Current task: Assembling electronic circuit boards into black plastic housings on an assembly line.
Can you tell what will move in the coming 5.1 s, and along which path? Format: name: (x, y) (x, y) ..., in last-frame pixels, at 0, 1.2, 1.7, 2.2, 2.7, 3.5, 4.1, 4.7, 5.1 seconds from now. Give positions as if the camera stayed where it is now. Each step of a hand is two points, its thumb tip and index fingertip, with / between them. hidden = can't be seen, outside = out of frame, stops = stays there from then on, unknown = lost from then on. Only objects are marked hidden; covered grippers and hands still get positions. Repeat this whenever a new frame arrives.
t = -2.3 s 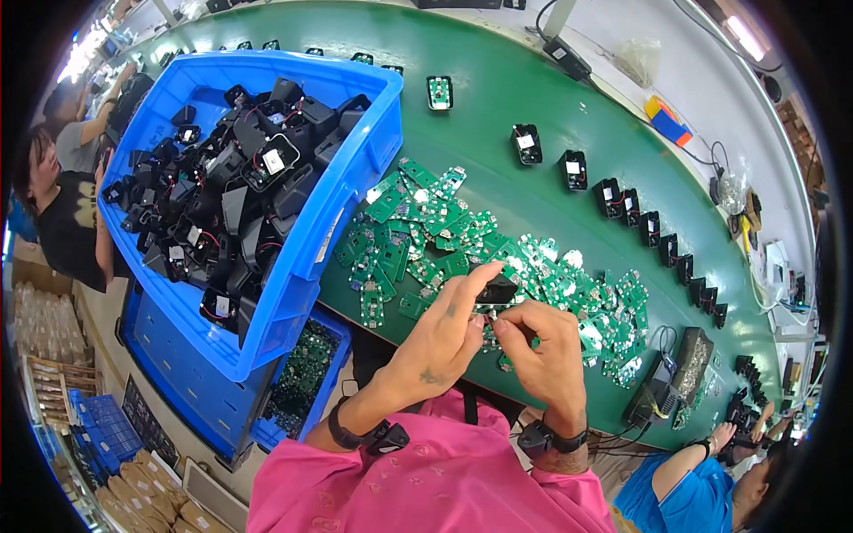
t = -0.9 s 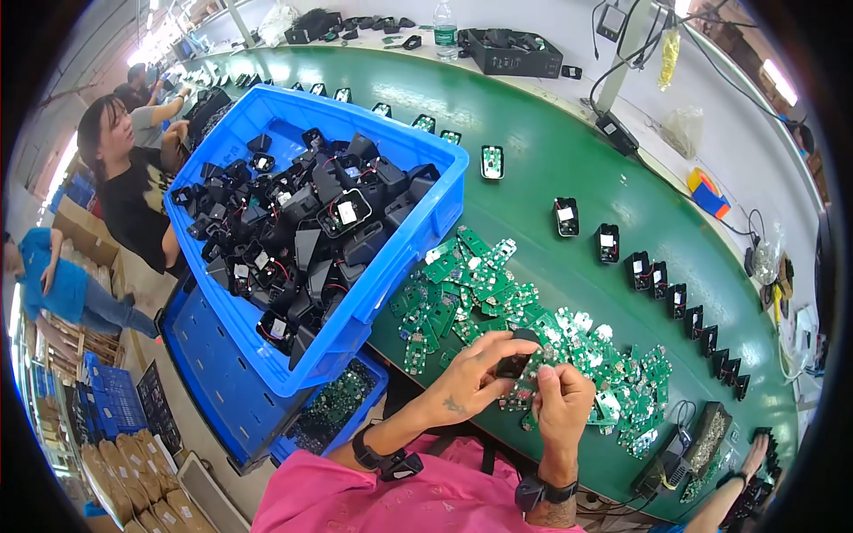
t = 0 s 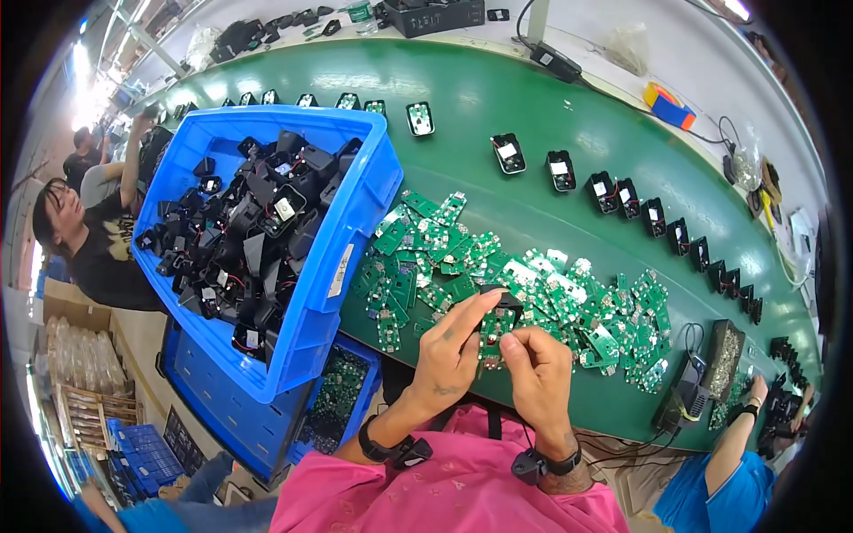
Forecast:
black plastic housing: (504, 317) (497, 313) (451, 133) (428, 123) stops
black plastic housing: (508, 153) (508, 153) (508, 153) (511, 137) (482, 345) (446, 346) (476, 321) (485, 311) (501, 305)
green circuit board: (494, 333) (497, 313) (451, 133) (428, 123) stops
green circuit board: hidden hidden hidden hidden hidden (528, 252) (528, 292) (528, 301) (513, 317)
left hand: (473, 332)/(490, 293) (480, 323)/(491, 287) (443, 138)/(443, 122) (493, 175)/(485, 130) (487, 379)/(483, 316) (471, 364)/(475, 329) (495, 344)/(501, 307) (505, 332)/(499, 300) (504, 332)/(513, 282)
right hand: (505, 337)/(506, 349) (500, 315)/(502, 282) (493, 332)/(496, 309) (551, 336)/(550, 325) (501, 345)/(506, 345) (546, 255)/(549, 242) (547, 302)/(550, 285) (550, 316)/(552, 304) (542, 325)/(529, 316)

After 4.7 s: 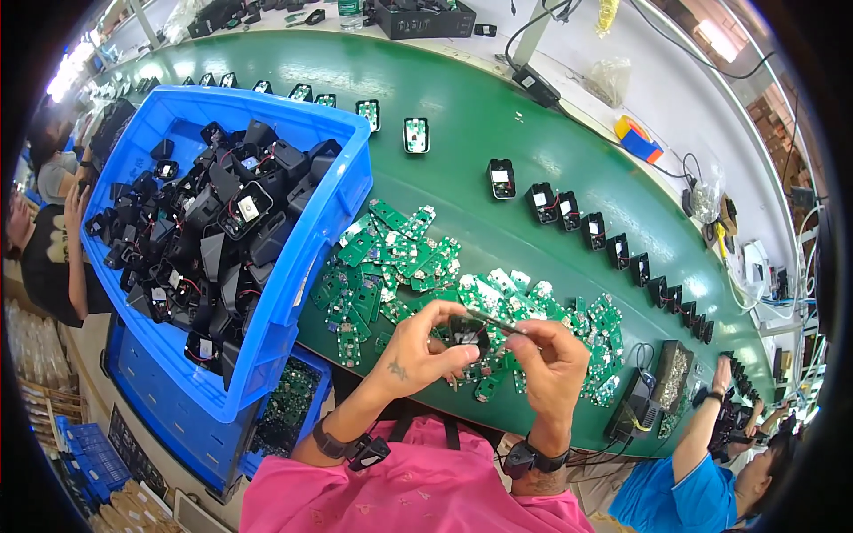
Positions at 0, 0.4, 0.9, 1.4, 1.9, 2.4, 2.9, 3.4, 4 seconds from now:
black plastic housing: (467, 336) (485, 332) (485, 332) (474, 329) (472, 335) (451, 349) (443, 335) (445, 322) (445, 335)
green circuit board: (496, 322) (480, 336) (476, 344) (468, 350) (467, 358) (441, 348) (454, 344) (438, 345) (437, 340)
left hand: (472, 352)/(465, 319) (473, 352)/(481, 302) (473, 352)/(476, 303) (457, 355)/(465, 300) (455, 368)/(468, 315) (455, 370)/(455, 316) (436, 363)/(449, 320) (427, 345)/(432, 307) (431, 347)/(430, 312)
right hand: (517, 338)/(520, 326) (508, 345)/(498, 337) (486, 344)/(479, 336) (478, 358)/(481, 356) (476, 366)/(478, 364) (463, 351)/(471, 350) (464, 344)/(462, 358) (451, 349)/(463, 369) (452, 339)/(460, 334)

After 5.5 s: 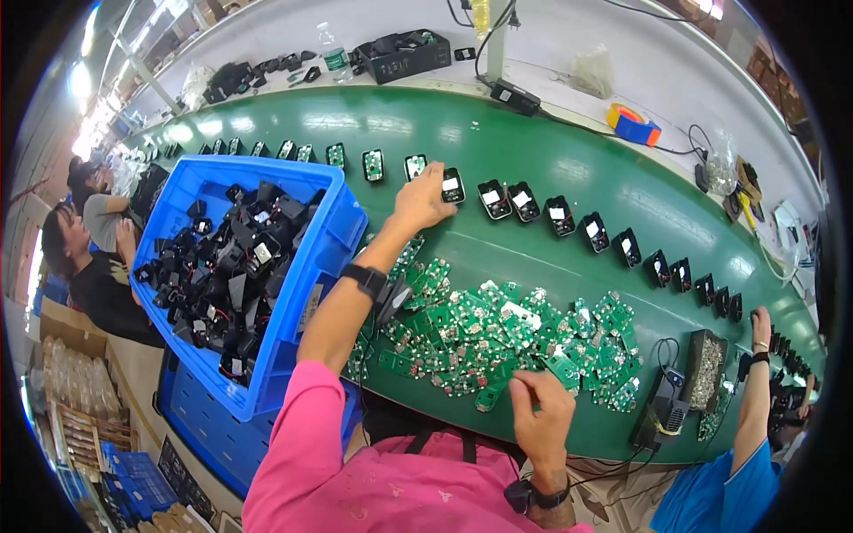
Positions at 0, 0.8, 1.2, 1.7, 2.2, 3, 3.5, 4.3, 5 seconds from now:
black plastic housing: (452, 185) (438, 381) (453, 397) (441, 386) (446, 374) (457, 353) (456, 354) (469, 361) (461, 370)
green circuit board: hidden (469, 368) (460, 370) (468, 374) (490, 360) (454, 366) (455, 373) (462, 382) (458, 384)
left hand: (449, 209)/(438, 165) (399, 387)/(441, 354) (443, 428)/(460, 380) (450, 415)/(446, 356) (461, 406)/(446, 340) (453, 380)/(452, 334) (453, 383)/(449, 334) (455, 398)/(467, 348) (456, 397)/(458, 351)
right hand: (520, 382)/(520, 376) (464, 370)/(470, 346) (472, 372)/(471, 365) (494, 355)/(488, 365) (494, 363)/(492, 377) (480, 371)/(476, 362) (476, 374)/(478, 373) (474, 390)/(478, 387) (458, 392)/(475, 386)

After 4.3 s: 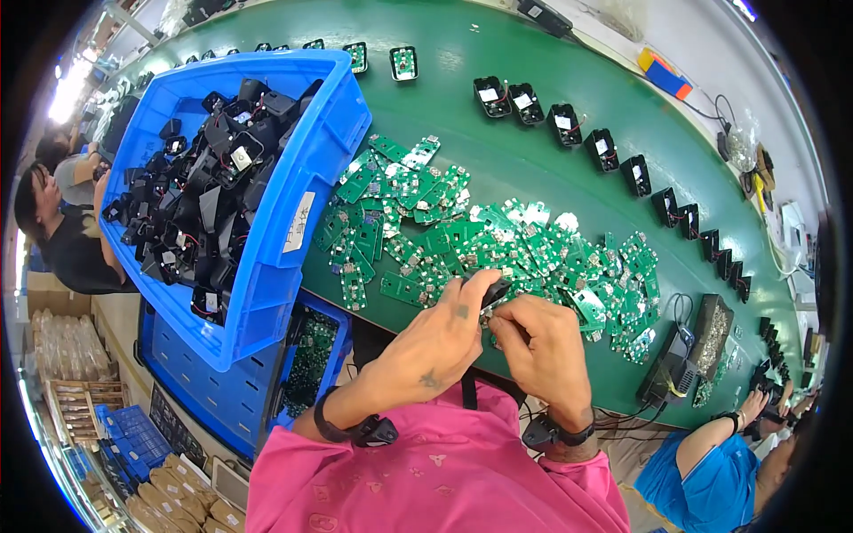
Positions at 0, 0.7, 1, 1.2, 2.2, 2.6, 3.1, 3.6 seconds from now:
black plastic housing: (493, 290) (477, 300) (459, 313) (472, 318) (462, 290) (437, 98) (419, 65) (419, 65)
black plastic housing: (490, 97) (490, 97) (490, 97) (490, 97) (490, 97) (490, 97) (463, 93) (443, 314)
green circuit board: (488, 317) (474, 318) (462, 323) (462, 332) (462, 290) (437, 98) (419, 65) (419, 65)
left hand: (471, 335)/(489, 274) (469, 332)/(474, 277) (452, 341)/(466, 295) (463, 334)/(467, 290) (451, 295)/(459, 258) (431, 105)/(436, 80) (459, 113)/(457, 63) (444, 349)/(445, 268)
right hand: (496, 326)/(499, 322) (478, 329)/(498, 321) (468, 333)/(470, 333) (466, 345)/(474, 353) (470, 288)/(476, 249) (472, 263)/(481, 221) (517, 282)/(519, 260) (491, 290)/(494, 289)

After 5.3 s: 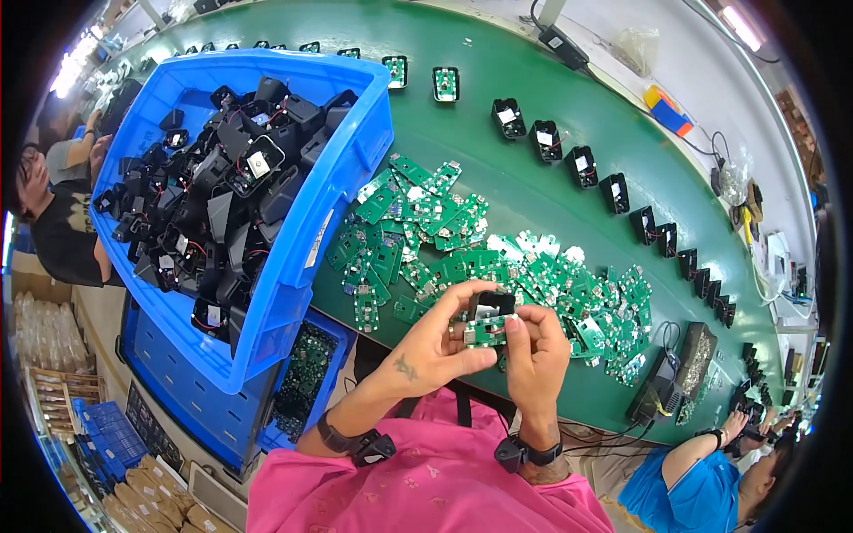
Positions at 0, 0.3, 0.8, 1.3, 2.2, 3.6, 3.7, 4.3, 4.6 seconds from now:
black plastic housing: (490, 309) (484, 306) (495, 312) (508, 322) (472, 302) (498, 312) (489, 310) (494, 291) (490, 253)
green circuit board: (485, 332) (484, 322) (491, 334) (501, 346) (474, 320) (487, 316) (481, 311) (484, 295) (482, 262)
left hand: (490, 352)/(487, 284) (475, 335)/(481, 287) (482, 342)/(487, 289) (483, 361)/(512, 307) (470, 341)/(470, 288) (470, 325)/(484, 277) (470, 319)/(479, 277) (474, 304)/(480, 263) (470, 270)/(479, 228)
right hand: (509, 319)/(514, 312) (512, 324)/(513, 314) (506, 339)/(508, 337) (505, 363)/(508, 360) (492, 321)/(502, 337) (491, 313)/(499, 329) (490, 314)/(499, 327) (494, 292)/(498, 255) (498, 257)/(499, 223)

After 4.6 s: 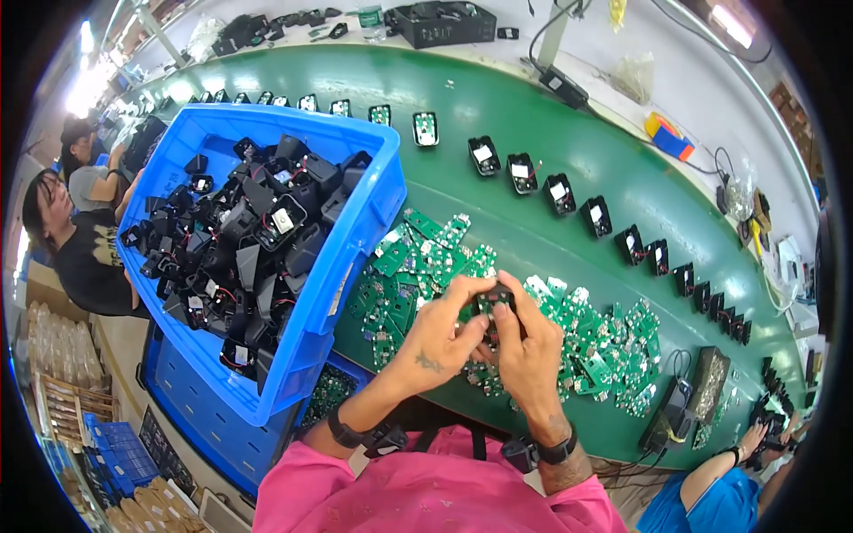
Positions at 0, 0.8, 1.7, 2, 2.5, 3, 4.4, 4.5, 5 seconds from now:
black plastic housing: (493, 305) (482, 163) stops
black plastic housing: (484, 156) (510, 126) (436, 302) (383, 348) (362, 346) (394, 332) (478, 351) (483, 354) (491, 361)
green circuit board: (492, 309) (476, 171) (460, 140) stops
green circuit board: hidden hidden hidden hidden (460, 258) (490, 324) (480, 368) (483, 371) (481, 382)
left hand: (481, 317)/(488, 278) (471, 171)/(473, 157) (423, 262)/(438, 252) (389, 333)/(397, 310) (401, 333)/(409, 310) (464, 330)/(451, 299) (478, 375)/(484, 321) (482, 381)/(490, 326) (481, 390)/(498, 341)
right hand: (506, 305)/(507, 273) (507, 159)/(506, 120) (447, 294)/(439, 254) (453, 264)/(454, 242) (467, 264)/(470, 256) (499, 342)/(485, 324) (494, 380)/(496, 377) (498, 383)/(500, 382) (498, 393)/(502, 392)

